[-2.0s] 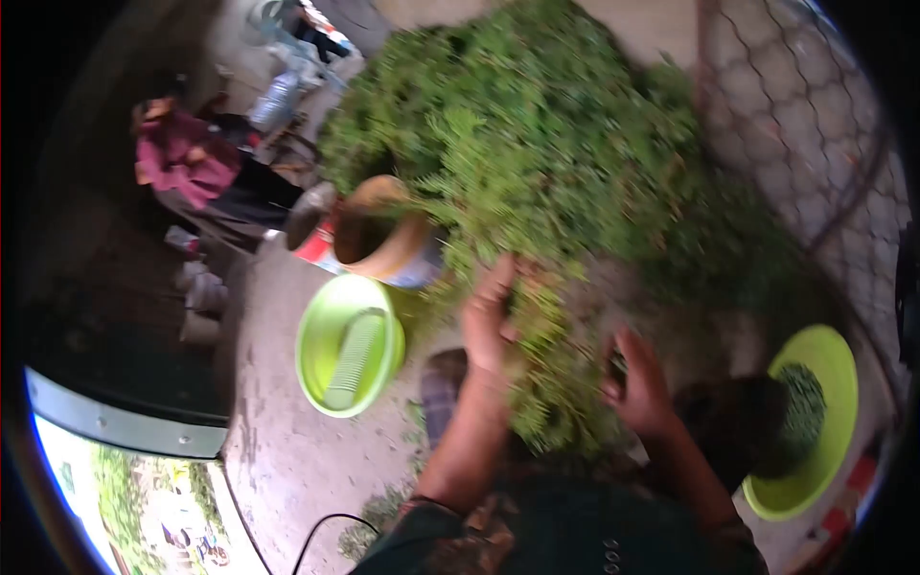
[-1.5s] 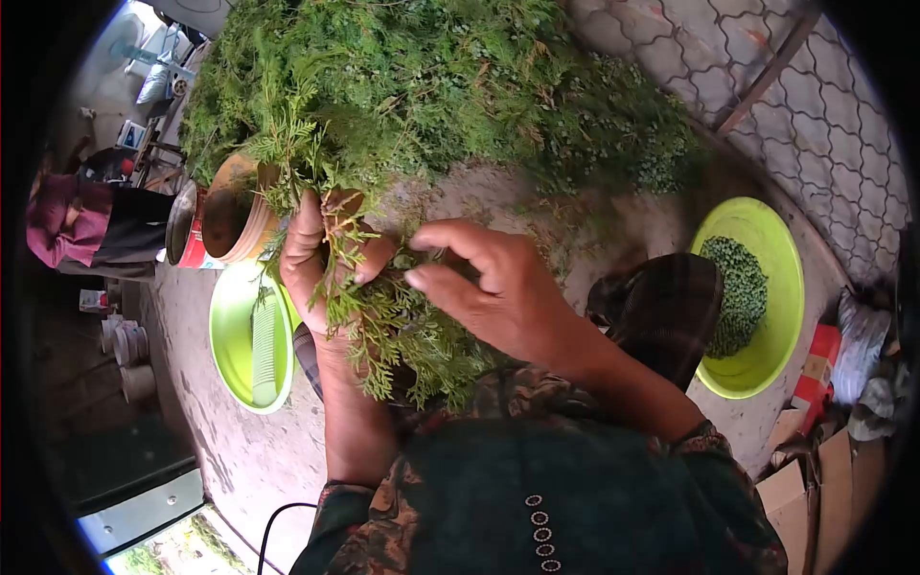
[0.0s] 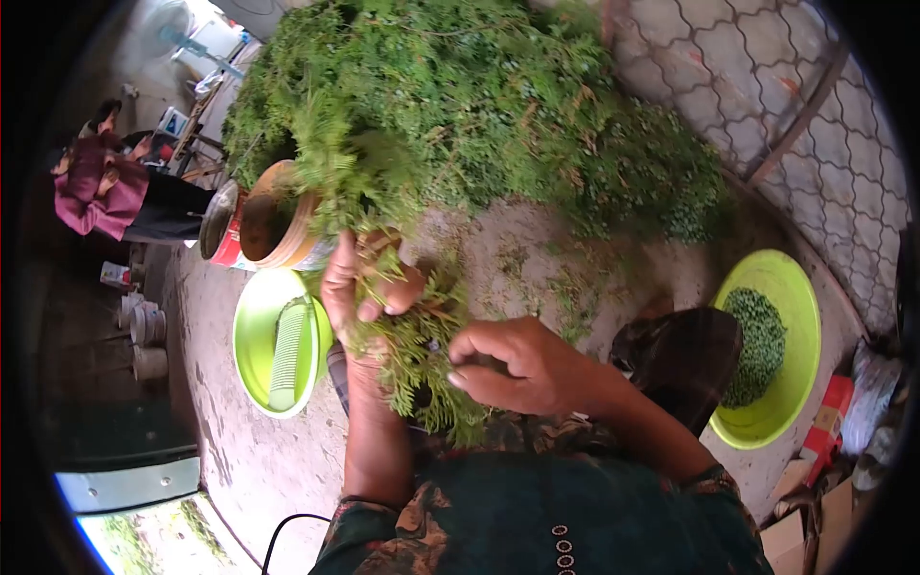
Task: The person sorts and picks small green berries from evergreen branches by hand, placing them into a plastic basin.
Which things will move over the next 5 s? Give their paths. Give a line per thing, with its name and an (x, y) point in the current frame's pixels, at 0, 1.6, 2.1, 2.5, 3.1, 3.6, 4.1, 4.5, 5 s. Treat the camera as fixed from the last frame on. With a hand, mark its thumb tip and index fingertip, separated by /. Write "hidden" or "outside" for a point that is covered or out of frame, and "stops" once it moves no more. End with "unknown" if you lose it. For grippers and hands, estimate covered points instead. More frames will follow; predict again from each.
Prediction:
long evergreen branch: (378, 270) (161, 436) (230, 527) hidden hidden hidden hidden hidden hidden
handful of green berries: hidden (536, 338) (529, 337) (536, 333) (560, 340) (626, 327) (711, 326) (733, 359) (764, 364)
left hand: (333, 233)/(360, 249) (187, 409)/(189, 397) (229, 497)/(233, 496) (348, 425)/(354, 427) (427, 453)/(431, 450) (433, 474)/(436, 470) (447, 446)/(450, 444) (462, 422)/(466, 422) (481, 402)/(482, 405)
right hand: (463, 372)/(462, 356) (522, 304)/(515, 316) (518, 302)/(513, 316) (529, 302)/(525, 311) (551, 301)/(547, 313) (625, 283)/(611, 292) (722, 286)/(709, 289) (744, 322)/(732, 326) (778, 352)/(771, 347)

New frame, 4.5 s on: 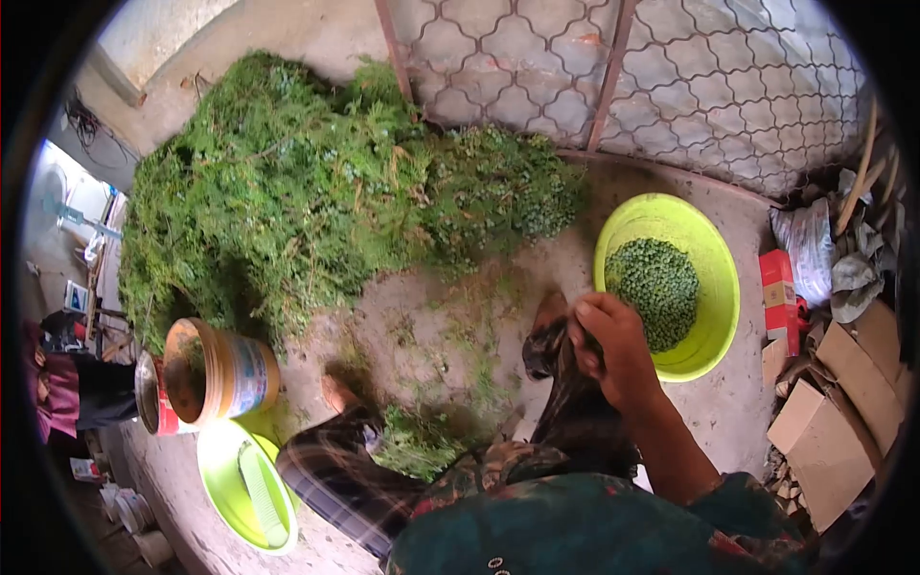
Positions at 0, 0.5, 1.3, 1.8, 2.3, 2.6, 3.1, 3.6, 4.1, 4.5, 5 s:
handful of green berries: (591, 342) (662, 308) hidden hidden hidden hidden hidden hidden hidden hidden hidden
left hand: (412, 492)/(416, 490) (417, 469)/(421, 470) (418, 452)/(415, 462) (427, 410)/(431, 397) (434, 390)/(426, 381) (460, 408)/(456, 401) (473, 370)/(472, 361) (471, 366)/(471, 357) (472, 357)/(474, 348) (479, 356)/(480, 349) (489, 350)/(490, 343)
right hand: (585, 305)/(577, 314) (669, 289)/(661, 289) (597, 285)/(596, 277) (586, 308)/(604, 288) (555, 317)/(558, 307) (554, 312)/(558, 303) (555, 248)/(557, 240) (542, 246)/(543, 245) (575, 242)/(583, 240) (582, 245)/(592, 244) (594, 276)/(598, 286)

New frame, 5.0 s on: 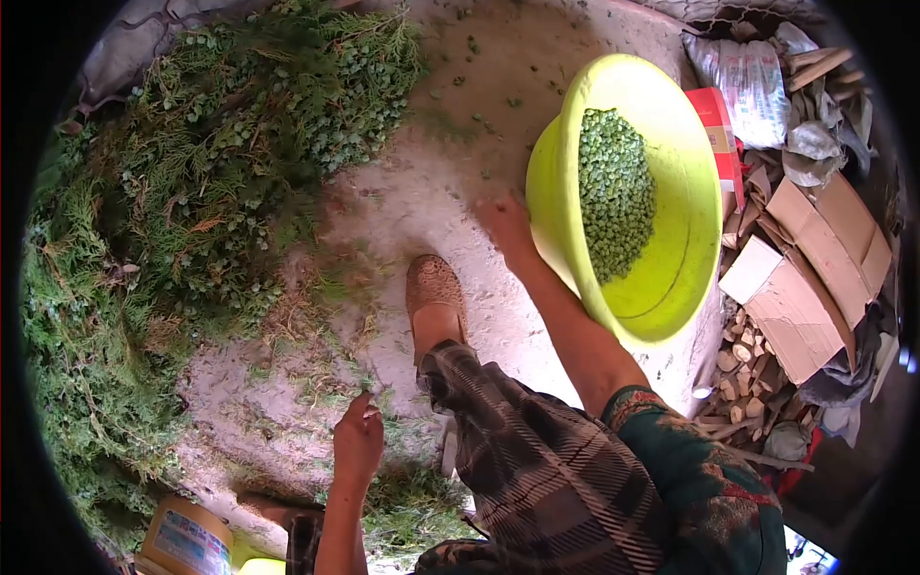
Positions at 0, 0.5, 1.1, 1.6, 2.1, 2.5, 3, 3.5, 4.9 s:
left hand: (375, 416)/(369, 397) (374, 404)/(370, 385) (369, 406)/(366, 386) (375, 403)/(371, 382) (377, 400)/(372, 381) (378, 399)/(374, 379) (378, 408)/(374, 388) (380, 399)/(376, 379) (386, 390)/(381, 370)
right hand: (479, 198)/(490, 212) (475, 221)/(485, 215) (528, 210)/(530, 206) (511, 194)/(519, 187) (482, 173)/(488, 163) (673, 152)/(686, 128) (524, 143)/(531, 138) (487, 123)/(494, 113) (475, 71)/(479, 73)

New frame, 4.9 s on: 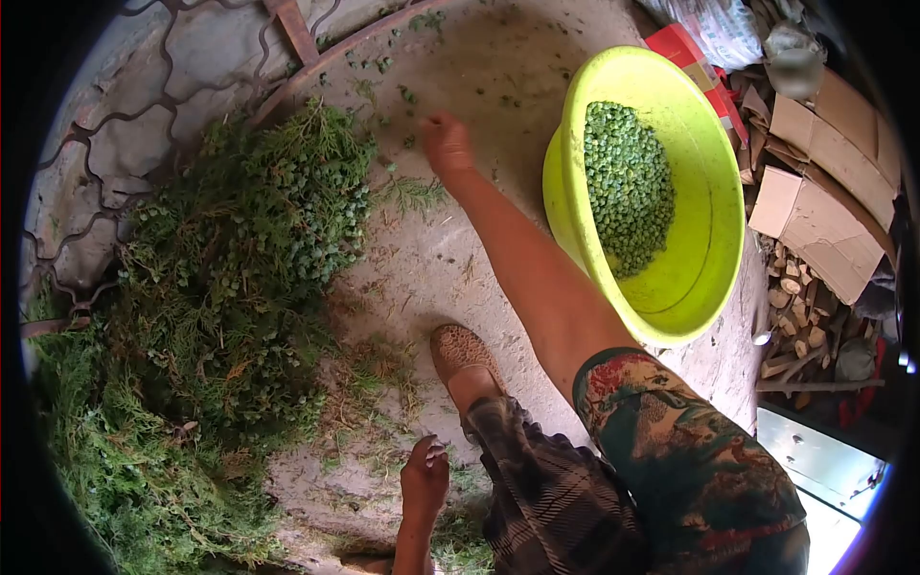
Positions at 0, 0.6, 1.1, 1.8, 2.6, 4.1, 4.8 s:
right hand: (419, 126)/(425, 125) (388, 171)/(386, 154) (662, 159)/(674, 130) (404, 142)/(405, 129) (450, 152)/(442, 155) (398, 196)/(401, 185) (394, 170)/(394, 173)

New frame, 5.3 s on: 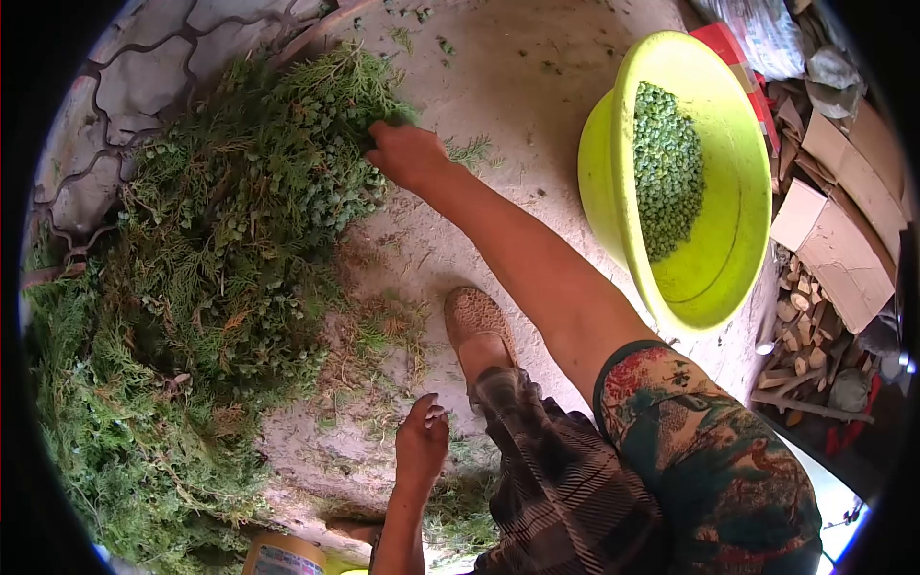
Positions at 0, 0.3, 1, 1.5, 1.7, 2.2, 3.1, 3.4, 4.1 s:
left hand: (441, 418)/(434, 398) (438, 416)/(431, 396) (432, 402)/(423, 380) (417, 388)/(410, 366) (422, 388)/(416, 367) (423, 397)/(415, 376) (455, 432)/(399, 403) (423, 488)/(400, 470) (433, 475)/(424, 455)
right hand: (372, 157)/(383, 141) (433, 126)/(428, 142) (400, 185)/(403, 184) (386, 218)/(392, 208) (373, 214)/(377, 192) (405, 212)/(404, 205) (439, 384)/(407, 356) (724, 166)/(733, 137) (374, 88)/(386, 78)

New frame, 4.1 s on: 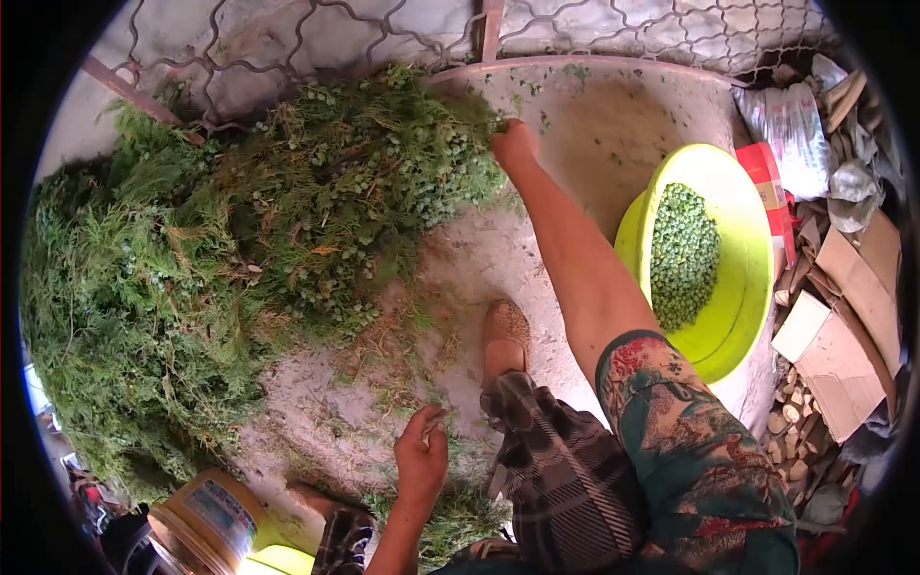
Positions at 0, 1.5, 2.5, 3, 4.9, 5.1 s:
small evergreen sprig with berries: (484, 132) (227, 499) outside outside outside hidden
left hand: (440, 428)/(438, 410) (249, 548)/(242, 469) outside outside unknown
right hand: (493, 132)/(501, 128) outside outside outside unknown

